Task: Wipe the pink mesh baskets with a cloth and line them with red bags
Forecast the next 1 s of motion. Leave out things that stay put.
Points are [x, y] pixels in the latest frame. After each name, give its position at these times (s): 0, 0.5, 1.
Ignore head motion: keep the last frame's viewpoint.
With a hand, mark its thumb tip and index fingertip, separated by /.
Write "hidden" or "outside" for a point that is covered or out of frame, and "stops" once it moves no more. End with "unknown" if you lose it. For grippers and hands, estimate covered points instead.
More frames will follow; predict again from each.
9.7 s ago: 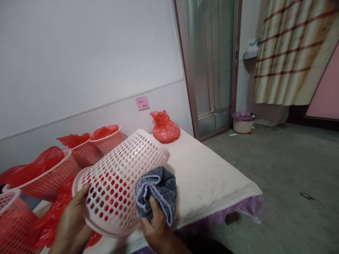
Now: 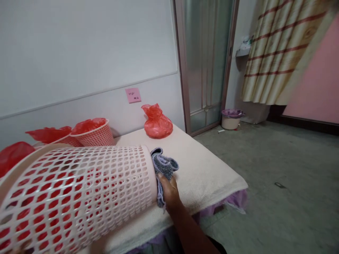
blue-grey cloth: [163, 171] [162, 187] [193, 168]
right hand: [158, 172]/[154, 166] [162, 172]/[162, 171] [196, 160]/[192, 158]

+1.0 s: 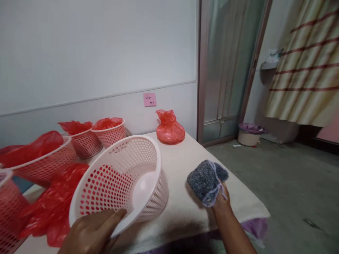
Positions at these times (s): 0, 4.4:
pink mesh basket: [122, 185] [163, 170]
blue-grey cloth: [207, 181] [190, 187]
red plastic bag: [59, 219] [68, 226]
left hand: [119, 227]/[127, 214] outside/[49, 247]
right hand: [212, 173]/[207, 170] [171, 198]/[171, 197]

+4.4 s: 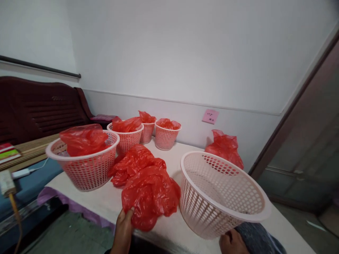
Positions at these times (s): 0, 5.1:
red plastic bag: [150, 195] outside
left hand: [135, 206]/[134, 201] [192, 246]/[181, 232]

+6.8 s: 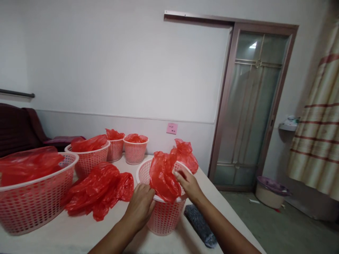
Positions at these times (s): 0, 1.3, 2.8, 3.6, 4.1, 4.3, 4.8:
pink mesh basket: [163, 205] [164, 204] [149, 207] [148, 207] [152, 204] [153, 203] [156, 205]
red plastic bag: [165, 176] [165, 174] [145, 214] [145, 214] [151, 208] [152, 208] [155, 209]
left hand: [154, 198]/[156, 200] [156, 192]/[157, 176] [148, 166]/[144, 175] [143, 162]/[138, 165] [146, 159]/[142, 163] [148, 159]/[144, 165] [151, 165]/[149, 166]
right hand: [175, 174]/[173, 173] [189, 178]/[191, 173] [186, 191]/[186, 182] [185, 190]/[184, 181] [184, 181]/[180, 180] [182, 176]/[182, 182] [183, 174]/[183, 180]

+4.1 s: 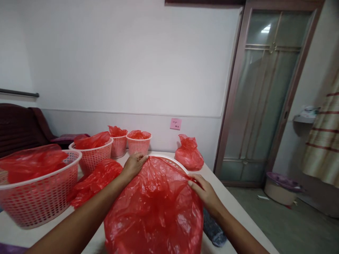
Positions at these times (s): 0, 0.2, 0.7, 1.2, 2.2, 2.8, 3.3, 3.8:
pink mesh basket: [155, 203] [156, 203] [160, 205] [161, 205] stops
red plastic bag: [154, 207] [156, 207] [159, 209] [161, 208] stops
left hand: [149, 156]/[145, 160] [151, 156]/[147, 162] [154, 162]/[152, 164] [156, 160]/[154, 160] [154, 153]/[152, 157] [153, 153]/[152, 155] [158, 154]/[155, 156] [156, 156]/[154, 156]
right hand: [190, 180]/[185, 178] [187, 174]/[187, 180] [188, 172]/[188, 178] [189, 171]/[189, 177] [190, 166]/[192, 175] [193, 168]/[191, 169] [192, 164]/[193, 172] [189, 167]/[192, 173]

